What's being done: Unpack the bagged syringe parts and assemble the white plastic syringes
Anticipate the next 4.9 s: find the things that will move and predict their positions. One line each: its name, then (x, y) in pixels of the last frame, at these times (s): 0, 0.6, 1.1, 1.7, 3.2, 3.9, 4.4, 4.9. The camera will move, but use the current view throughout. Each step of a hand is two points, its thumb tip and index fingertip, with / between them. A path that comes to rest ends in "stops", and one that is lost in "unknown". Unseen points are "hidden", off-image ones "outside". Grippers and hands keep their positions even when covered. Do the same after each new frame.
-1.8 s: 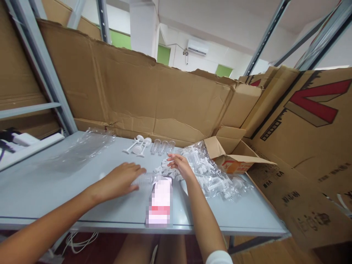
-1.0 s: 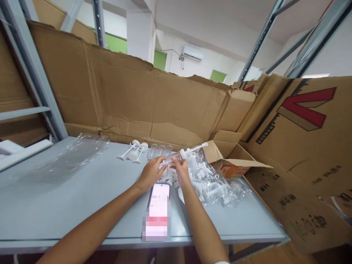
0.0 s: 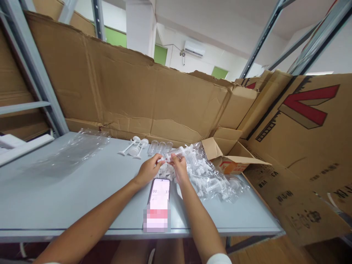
clear syringe barrel: (174, 156) (174, 156) (174, 154) (174, 156) (177, 154) (163, 167) (162, 162) (171, 160)
white syringe plunger with cap: (188, 150) (186, 150) (186, 147) (183, 150) (183, 142) (156, 151) (156, 149) (145, 146)
left hand: (163, 160)/(163, 162) (163, 162)/(161, 159) (165, 159)/(165, 161) (163, 160)/(162, 164) (162, 162)/(163, 158) (159, 155)/(165, 154) (160, 154)/(165, 156) (150, 147)/(151, 145)
right hand: (173, 154)/(175, 154) (173, 154)/(175, 154) (174, 155)/(177, 153) (174, 154)/(176, 155) (175, 154)/(176, 151) (163, 161)/(159, 167) (158, 164)/(157, 163) (172, 155)/(167, 156)

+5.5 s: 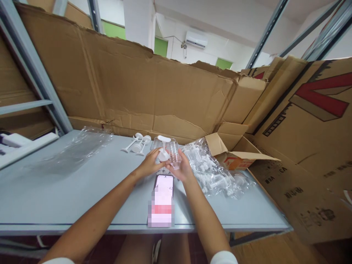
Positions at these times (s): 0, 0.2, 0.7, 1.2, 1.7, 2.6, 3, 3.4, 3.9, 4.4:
clear syringe barrel: (174, 153) (175, 154) (177, 148) (175, 150) (174, 151) (164, 140) (159, 138) (154, 144) stops
white syringe plunger with cap: (164, 147) (165, 148) (155, 147) (135, 138) (135, 140) (133, 144) stops
clear plastic bag: (223, 183) (223, 183) (223, 183) (223, 183) (223, 183) (223, 183) (223, 183) (223, 183) (219, 188) (219, 189)
left hand: (168, 163)/(168, 149) (164, 157)/(161, 140) (153, 144)/(154, 145) (137, 142)/(140, 141) (133, 145)/(136, 141) (163, 145)/(163, 136) (161, 141)/(159, 135) (160, 150)/(160, 143) (158, 159)/(160, 154) (160, 160)/(163, 157)
right hand: (180, 148)/(166, 152) (179, 149)/(170, 151) (176, 151)/(174, 147) (172, 153)/(173, 148) (172, 153)/(173, 147) (180, 150)/(182, 144) (209, 172)/(208, 165) (227, 184)/(238, 180) (228, 179)/(234, 181) unknown

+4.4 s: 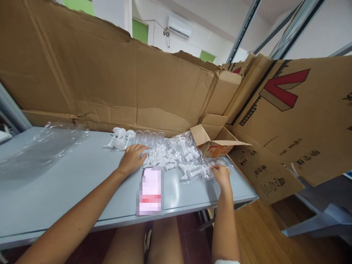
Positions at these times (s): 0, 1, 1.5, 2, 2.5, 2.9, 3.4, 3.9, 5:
clear plastic bag: (202, 173) (200, 174) (174, 171) (153, 154) (155, 148) (148, 148) (151, 150) (154, 152) (157, 148)
white syringe with clear barrel: (197, 173) (196, 175) (173, 174) (154, 154) (156, 151) (154, 151) (156, 155) (156, 155) (149, 154)
bunch of small white nozzles: (187, 174) (184, 175) (168, 195) (147, 173) (160, 162) (164, 170) (168, 170) (172, 170) (176, 166)
left hand: (146, 153)/(149, 150) (150, 156)/(153, 154) (154, 157)/(152, 140) (146, 148)/(142, 135) (142, 147)/(143, 140) (120, 139)/(122, 140) (127, 138)/(131, 138) (129, 142)/(134, 144) (125, 145)/(128, 144)

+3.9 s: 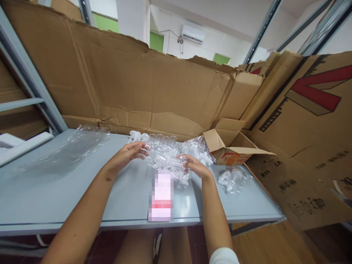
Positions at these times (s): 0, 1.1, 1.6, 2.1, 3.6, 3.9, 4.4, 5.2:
clear plastic bag: (167, 158) (169, 154) (176, 146) (177, 145) (176, 131) (180, 137) (192, 139) (189, 132)
white syringe with clear barrel: (168, 161) (161, 159) (125, 152) hidden (127, 163) stops
bunch of small white nozzles: (183, 177) (187, 173) (194, 167) (194, 166) (195, 150) (198, 147) (208, 146) (207, 135)
left hand: (143, 146)/(147, 148) (139, 148)/(142, 147) (97, 143)/(100, 136) unknown
right hand: (184, 165)/(178, 158) (189, 162)/(184, 155) (199, 156)/(196, 152) (200, 158)/(196, 151) (185, 163)/(184, 152) (195, 149)/(192, 144) (210, 146)/(205, 141) (207, 134)/(204, 128)

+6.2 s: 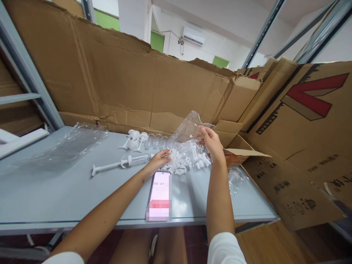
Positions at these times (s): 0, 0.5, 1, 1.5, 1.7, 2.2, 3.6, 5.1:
clear plastic bag: (188, 131) (199, 128) (186, 185) (179, 179) (179, 173) (180, 178) (177, 140) hidden
left hand: (172, 159)/(171, 151) (162, 146)/(161, 141) (164, 145)/(167, 144) (162, 146)/(160, 148) (165, 147)/(164, 149) (170, 154)/(168, 156) (159, 149)/(160, 153) unknown
right hand: (203, 129)/(199, 127) (216, 127)/(208, 128) (188, 143)/(187, 151) (187, 147)/(184, 154) (190, 146)/(185, 152) (192, 145)/(189, 148) (186, 150)/(180, 153) (179, 176)/(175, 178)

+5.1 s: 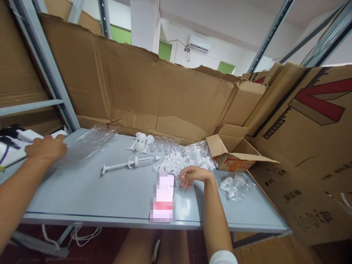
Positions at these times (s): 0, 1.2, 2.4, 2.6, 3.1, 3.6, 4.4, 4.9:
white syringe with clear barrel: (133, 163) hidden (191, 149) (190, 148) (191, 153) (190, 151) (191, 150) (187, 152)
right hand: (182, 179)/(179, 181) (184, 155)/(182, 154) (182, 157)/(184, 152) (183, 157)/(186, 151) (178, 155)/(178, 159) (180, 158)/(178, 155) (180, 156)/(179, 154) (180, 154)/(179, 154)

